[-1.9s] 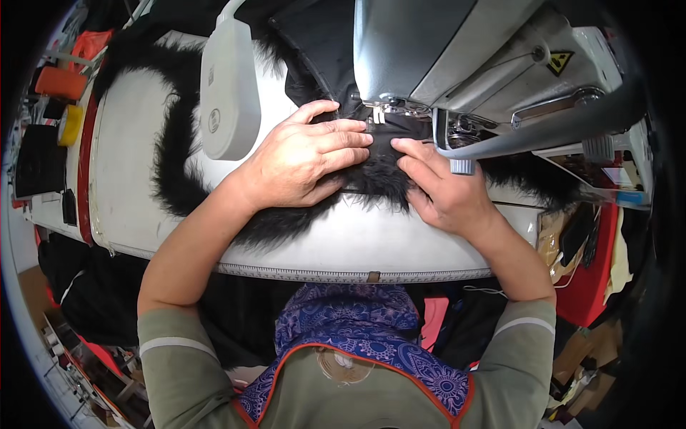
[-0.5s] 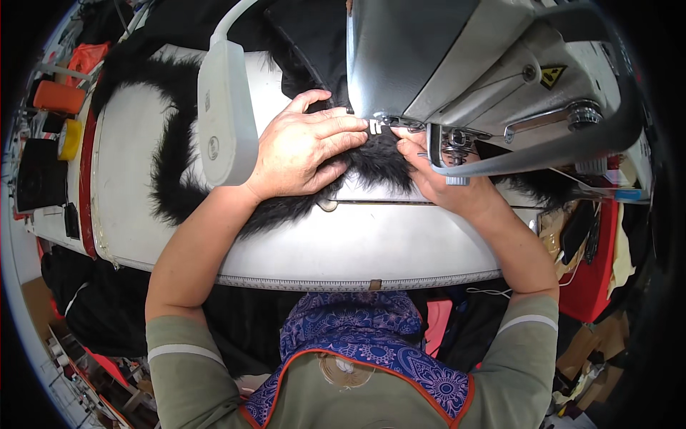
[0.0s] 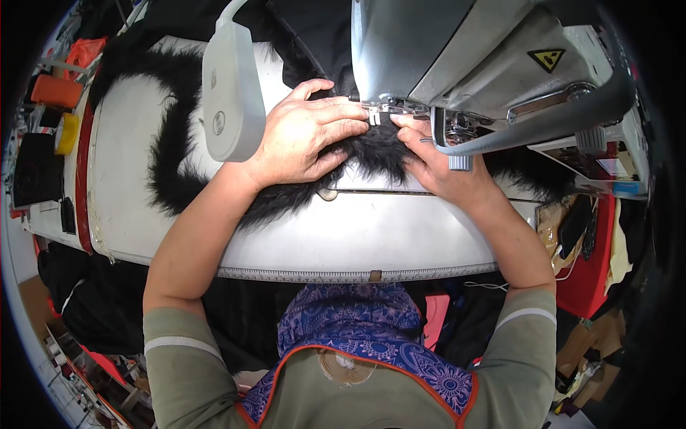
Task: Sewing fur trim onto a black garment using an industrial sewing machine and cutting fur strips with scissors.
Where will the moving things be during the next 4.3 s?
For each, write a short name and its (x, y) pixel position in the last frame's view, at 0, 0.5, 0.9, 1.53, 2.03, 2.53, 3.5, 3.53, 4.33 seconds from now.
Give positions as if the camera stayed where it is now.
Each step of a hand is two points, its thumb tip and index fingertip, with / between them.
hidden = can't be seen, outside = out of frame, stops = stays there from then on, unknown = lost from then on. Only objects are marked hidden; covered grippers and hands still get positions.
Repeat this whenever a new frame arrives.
black garment with fur trim: (334, 69) (335, 60) (322, 61) (321, 69) (321, 77) (320, 81) (313, 67) (314, 68) (317, 98)
left hand: (342, 154)/(360, 131) (340, 149)/(356, 129) (348, 156)/(362, 123) (337, 169)/(367, 136) (335, 160)/(360, 148) (318, 150)/(335, 137) (337, 123)/(342, 114) (337, 126)/(343, 116) (330, 204)/(351, 173)
right hand: (409, 160)/(405, 138) (424, 155)/(427, 132) (491, 96)/(500, 76) (403, 166)/(406, 156) (409, 172)/(411, 156) (398, 183)/(402, 166) (394, 186)/(391, 166) (395, 185)/(391, 166) (411, 203)/(409, 181)

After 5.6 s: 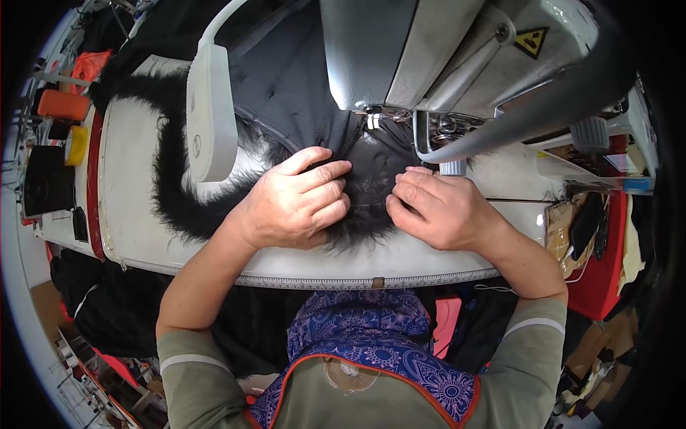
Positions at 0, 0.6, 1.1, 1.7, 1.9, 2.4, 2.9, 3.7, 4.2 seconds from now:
black garment with fur trim: (309, 112) (302, 97) (314, 112) (319, 106) (319, 104) (324, 105) (319, 106) (318, 96) (319, 77)
left hand: (326, 218)/(335, 202) (329, 173)/(335, 164) (329, 209)/(343, 197) (349, 195)/(361, 180) (352, 193)/(371, 173) (355, 197)/(371, 179) (352, 196)/(372, 181) (334, 204)/(364, 171) (340, 173)/(360, 144)
right hand: (405, 211)/(399, 202) (407, 202)/(402, 197) (411, 202)/(407, 178) (421, 183)/(417, 145) (411, 193)/(421, 158) (403, 196)/(400, 167) (403, 198)/(398, 166) (409, 188)/(407, 158) (406, 167)/(405, 132)

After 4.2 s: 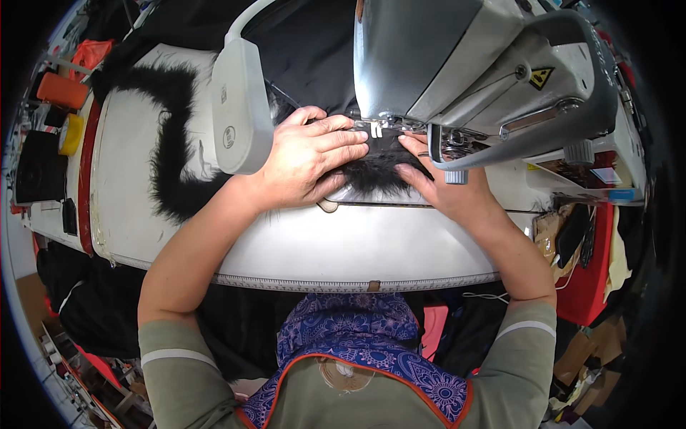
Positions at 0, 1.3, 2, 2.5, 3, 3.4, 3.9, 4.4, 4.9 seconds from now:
black garment with fur trim: (326, 84) (326, 79) (321, 99) (321, 110) (320, 108) (319, 113) (318, 91) (318, 119) (316, 120)
left hand: (340, 179)/(361, 151) (341, 166)/(361, 146) (348, 180)/(374, 165) (326, 194)/(341, 183) (329, 195)/(338, 183) (327, 211)/(351, 182) (336, 160)/(340, 151) (333, 219)/(343, 204) (333, 212)/(348, 194)
right hand: (403, 175)/(404, 142) (406, 165)/(405, 137) (399, 202)/(394, 173) (401, 197)/(391, 169) (401, 206)/(396, 182) (408, 216)/(404, 207) (399, 203)/(399, 199) (409, 191)/(404, 181) (409, 217)/(411, 210)

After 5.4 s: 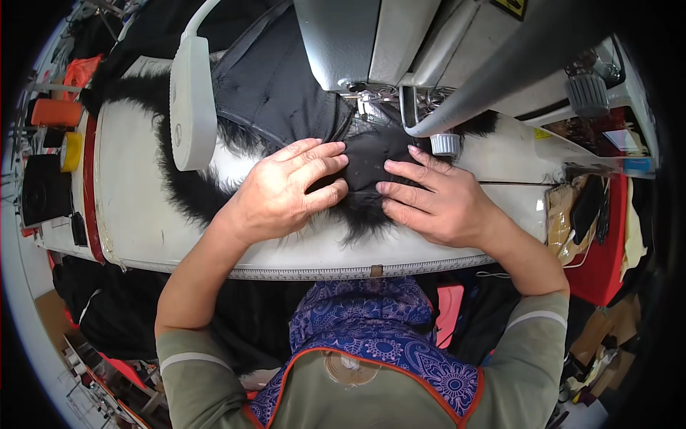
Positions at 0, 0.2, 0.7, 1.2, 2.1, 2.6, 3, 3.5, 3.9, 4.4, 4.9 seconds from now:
black garment with fur trim: (300, 105) (299, 104) (297, 98) (294, 95) (298, 105) (311, 94) (320, 85) (315, 88) (300, 88) stops
left hand: (326, 197)/(338, 186) (327, 195)/(340, 182) (321, 194)/(322, 167) (316, 167)/(320, 159) (328, 198)/(345, 182) (345, 197)/(365, 157) (354, 195)/(367, 155) (352, 189)/(366, 149) (348, 189)/(363, 150) (345, 191)/(355, 162) (346, 192)/(351, 165)
right hand: (404, 213)/(394, 205) (402, 210)/(392, 193) (399, 205)/(397, 182) (399, 201)/(395, 185) (402, 197)/(406, 174) (422, 156)/(416, 127) (425, 125)/(410, 113) (417, 183)/(408, 165) (415, 180)/(404, 167) (410, 182)/(395, 170) (402, 190)/(397, 165)

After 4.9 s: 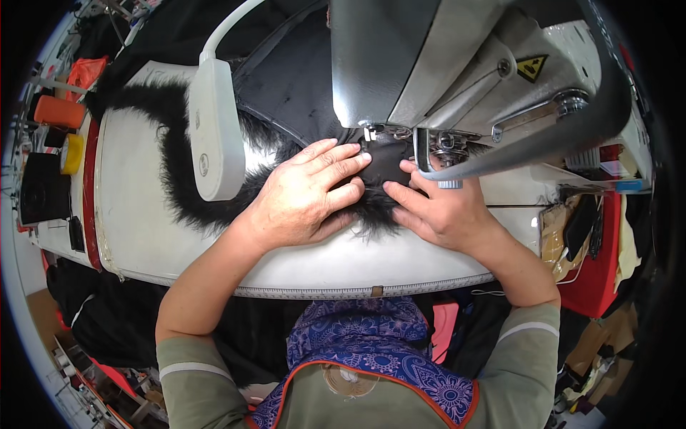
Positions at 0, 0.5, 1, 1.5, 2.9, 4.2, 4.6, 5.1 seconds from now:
black garment with fur trim: (307, 112) (313, 110) (311, 100) (310, 87) (310, 96) (313, 104) stops
left hand: (349, 214)/(355, 188) (352, 214)/(367, 178) (341, 207)/(353, 172) (342, 193)/(352, 153) (345, 203)/(352, 176) (338, 187)/(358, 173) (340, 191)/(355, 175) (332, 198)/(349, 178)
right hand: (403, 213)/(399, 189) (401, 205)/(398, 176) (398, 201)/(392, 163) (395, 184)/(389, 140) (409, 188)/(402, 165) (417, 179)/(388, 161) (415, 176)/(394, 168) (423, 176)/(394, 159)

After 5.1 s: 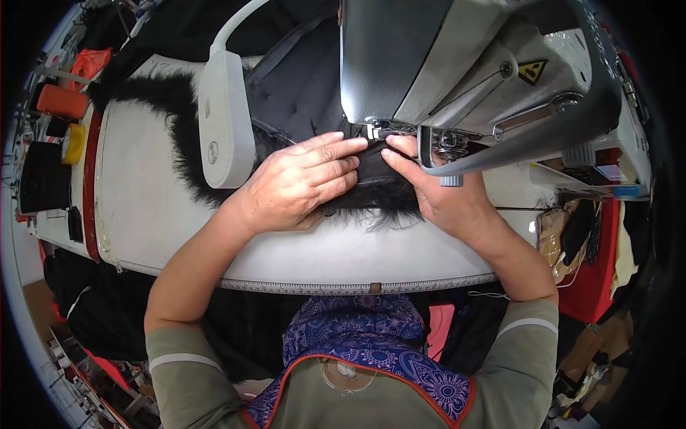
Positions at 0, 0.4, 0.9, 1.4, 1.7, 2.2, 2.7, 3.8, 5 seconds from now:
black garment with fur trim: (313, 105) (314, 89) (314, 88) (315, 82) (315, 80) (306, 81) (314, 78) (314, 70) (312, 88)
left hand: (333, 194)/(350, 175) (336, 186)/(355, 157) (339, 187)/(356, 159) (341, 176)/(354, 150) (341, 175)/(352, 151) (336, 177)/(353, 151) (339, 177)/(355, 152) (343, 166)/(354, 142) (301, 159)/(304, 134)
right hand: (422, 176)/(394, 158) (431, 167)/(405, 150) (426, 167)/(399, 157) (433, 161)/(405, 153) (431, 161)/(403, 150) (429, 159)/(404, 148) (428, 162)/(404, 153) (425, 161)/(396, 143) (426, 166)/(398, 148)

